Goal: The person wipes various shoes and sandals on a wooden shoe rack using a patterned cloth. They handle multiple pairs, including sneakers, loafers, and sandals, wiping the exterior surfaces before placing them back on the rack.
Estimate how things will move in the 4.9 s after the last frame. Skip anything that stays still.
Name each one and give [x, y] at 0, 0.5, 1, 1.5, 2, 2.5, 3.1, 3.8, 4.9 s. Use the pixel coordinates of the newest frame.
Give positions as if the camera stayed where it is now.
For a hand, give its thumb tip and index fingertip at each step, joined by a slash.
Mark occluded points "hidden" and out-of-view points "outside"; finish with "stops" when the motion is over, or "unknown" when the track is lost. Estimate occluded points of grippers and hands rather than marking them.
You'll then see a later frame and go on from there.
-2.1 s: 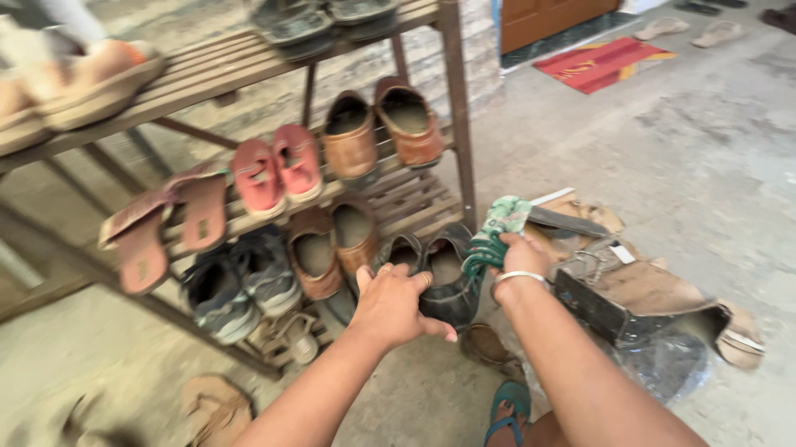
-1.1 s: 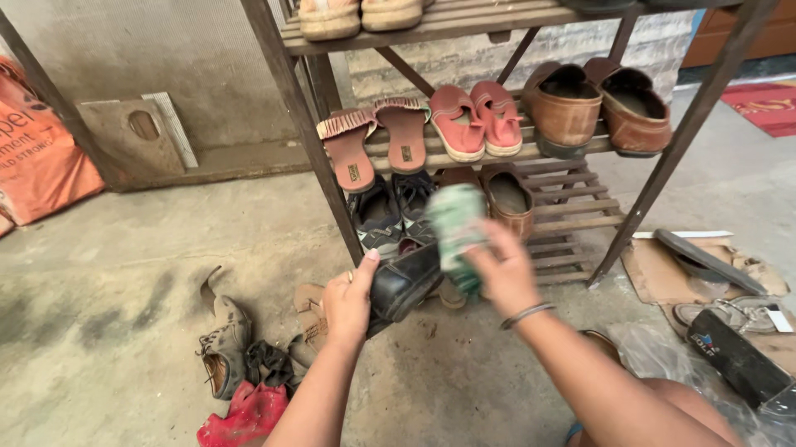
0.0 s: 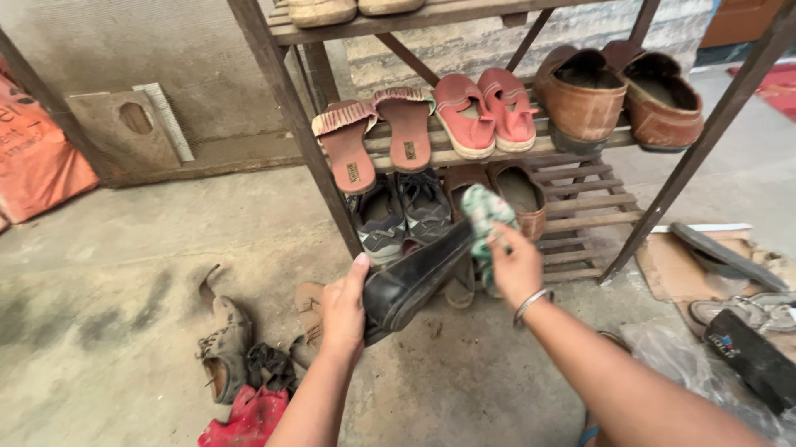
green patterned cloth: [486, 223] [441, 236] [439, 253] [421, 246] [441, 257] [467, 252] [487, 284] [484, 279] [440, 267]
pair of black loafers: [415, 278] [413, 293] [411, 317] [425, 297] [429, 299] [428, 293] [456, 316] [448, 307] [427, 321]
left hand: [357, 258]/[376, 279] [373, 259]/[388, 289] [393, 260]/[388, 306] [390, 261]/[379, 307] [379, 261]/[384, 295] [384, 260]/[384, 298] [407, 270]/[397, 306] [408, 261]/[388, 305] [399, 257]/[403, 272]
right hand: [483, 245]/[476, 226] [459, 274]/[440, 259] [443, 302]/[420, 291] [463, 261]/[457, 250] [487, 251]/[480, 247] [483, 255]/[474, 248] [494, 289]/[487, 287] [494, 275]/[485, 273] [491, 304]/[470, 306]

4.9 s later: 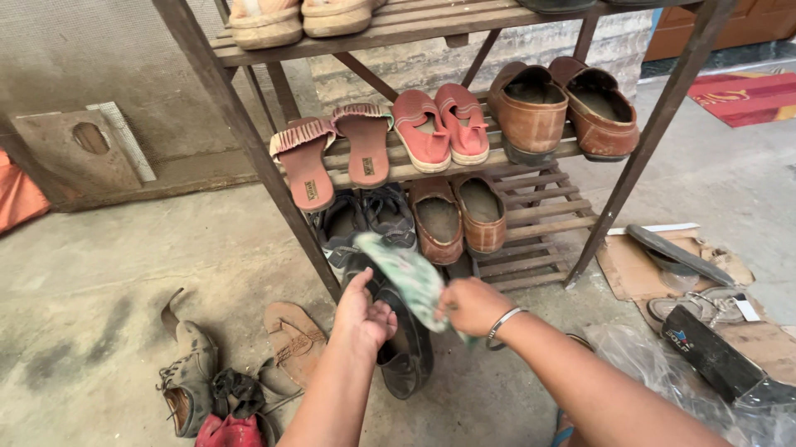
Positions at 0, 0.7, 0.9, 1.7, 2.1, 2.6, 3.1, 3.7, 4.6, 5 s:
green patterned cloth: [408, 278] [425, 316] [445, 311] [574, 329] [653, 315] [594, 315] [562, 281] [594, 276] [640, 270] [614, 273]
pair of black loafers: [399, 333] [372, 297] [366, 305] [557, 277] [639, 235] [577, 226] [547, 195] [540, 202] [548, 191] [548, 191]
left hand: [368, 269]/[374, 284] [348, 268]/[353, 279] [359, 263]/[359, 280] [605, 303]/[547, 281] [703, 301]/[657, 263] [622, 300]/[589, 261] [574, 251]/[554, 223] [561, 251]/[549, 224] [624, 246]/[643, 256] [622, 220]/[634, 238]
right hand: [458, 312]/[438, 316] [439, 326]/[429, 316] [451, 294]/[451, 271] [602, 292]/[601, 266] [718, 253]/[702, 251] [632, 250]/[617, 252] [598, 271]/[600, 259] [627, 280]/[631, 266] [659, 238]/[653, 233] [610, 259]/[600, 255]

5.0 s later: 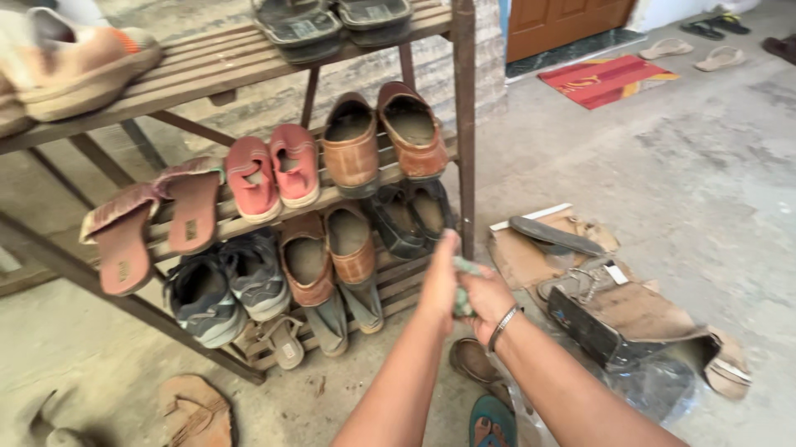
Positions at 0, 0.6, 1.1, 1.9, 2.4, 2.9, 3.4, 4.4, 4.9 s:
green patterned cloth: [463, 286] [459, 287] [428, 312] [434, 306] [453, 306] [472, 298] [475, 297] hidden hidden
pair of grey slip-on shoes: [345, 317] [345, 317] [345, 317] [341, 310] [354, 306] [411, 274] [423, 271] [419, 280] [419, 280]
left hand: [450, 237]/[473, 249] [424, 317]/[403, 308] [377, 364]/[361, 320] [349, 343]/[353, 324] [360, 331]/[365, 327] [412, 292]/[417, 285] [442, 291]/[434, 288] [513, 310]/[499, 284] [519, 306]/[507, 286]
right hand: [460, 272]/[453, 269] [454, 278]/[453, 264] [435, 321]/[420, 309] [437, 315]/[425, 301] [452, 310]/[443, 295] [470, 305]/[465, 291] [474, 305]/[468, 289] [584, 338]/[564, 311] [588, 354]/[581, 348]

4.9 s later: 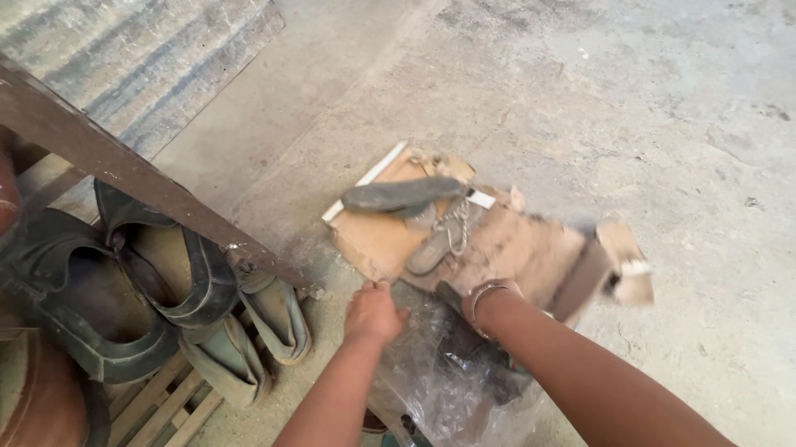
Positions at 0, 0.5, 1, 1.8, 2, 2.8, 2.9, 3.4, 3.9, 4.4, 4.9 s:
green patterned cloth: hidden [466, 277] [450, 237] outside outside outside outside outside outside outside outside
grey sandal with braided straps: [444, 236] [444, 236] [434, 256] outside outside outside outside outside outside outside outside
torn black cardboard shoebox: [529, 267] [508, 285] stops
left hand: [406, 312]/[384, 288] [396, 306]/[379, 279] [382, 319]/[366, 294] outside outside outside outside outside outside outside outside
right hand: [503, 340]/[494, 327] [471, 284]/[456, 271] [449, 229]/[448, 219] outside outside outside outside outside outside outside outside

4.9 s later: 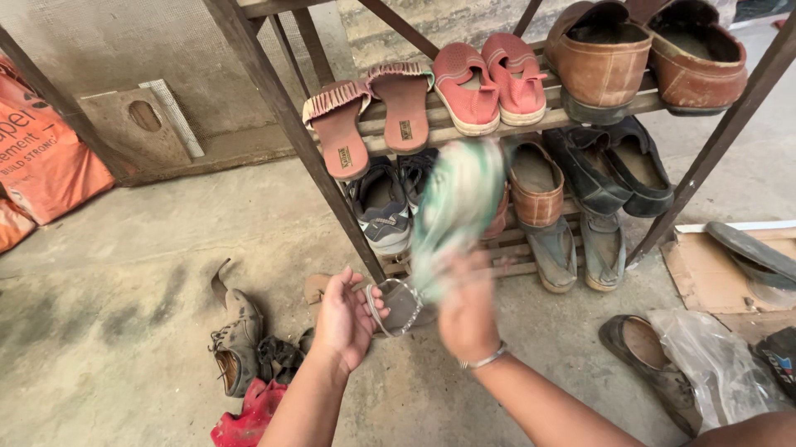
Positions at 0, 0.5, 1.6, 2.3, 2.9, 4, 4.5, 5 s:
green patterned cloth: [454, 214] [461, 283] [470, 306] [433, 335] [486, 317] [448, 255] [458, 280] [502, 260]
grey sandal with braided straps: [386, 308] [405, 315] [466, 333] [435, 323] [405, 322] [441, 353] [429, 354] [412, 302]
left hand: [345, 270]/[361, 278] [379, 264]/[392, 277] [440, 353]/[434, 310] [408, 292]/[430, 290] [409, 299]/[413, 290] [439, 313]/[442, 309] [422, 309]/[430, 304] [406, 304]/[412, 294]
right hand: [455, 301]/[448, 284] [486, 277]/[487, 273] [503, 311]/[484, 307] [453, 328]/[433, 322] [488, 281]/[491, 274] [455, 299]/[421, 285] [446, 318]/[433, 303] [488, 302]/[484, 294]

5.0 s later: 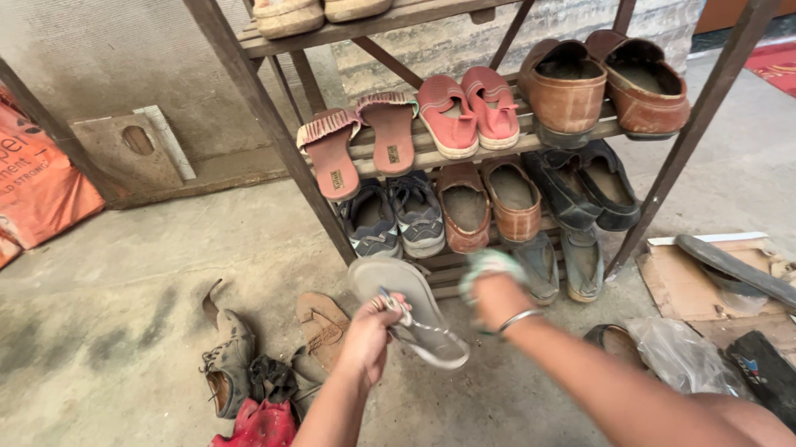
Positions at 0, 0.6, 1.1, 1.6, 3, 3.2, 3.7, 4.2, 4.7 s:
green patterned cloth: [490, 269] [422, 283] [452, 314] [447, 292] [456, 298] [471, 292] [444, 271] [471, 224] [509, 258]
grey sandal with braided straps: [405, 310] [419, 331] [376, 361] [387, 334] [404, 302] [387, 314] [389, 296] [389, 288] [385, 290]
left hand: [399, 313]/[405, 303] [413, 328]/[406, 317] [418, 330]/[425, 314] [416, 321]/[414, 317] [403, 318]/[391, 284] [381, 310]/[367, 285] [380, 309]/[378, 292] [365, 297]/[357, 280] [363, 305]/[357, 277]
right hand: [478, 310]/[474, 303] [437, 305]/[427, 276] [431, 303]/[431, 281] [452, 290]/[441, 267] [457, 285]/[457, 263] [470, 286]/[472, 262] [458, 298]/[447, 273] [466, 258]/[471, 239] [505, 261]/[504, 241]

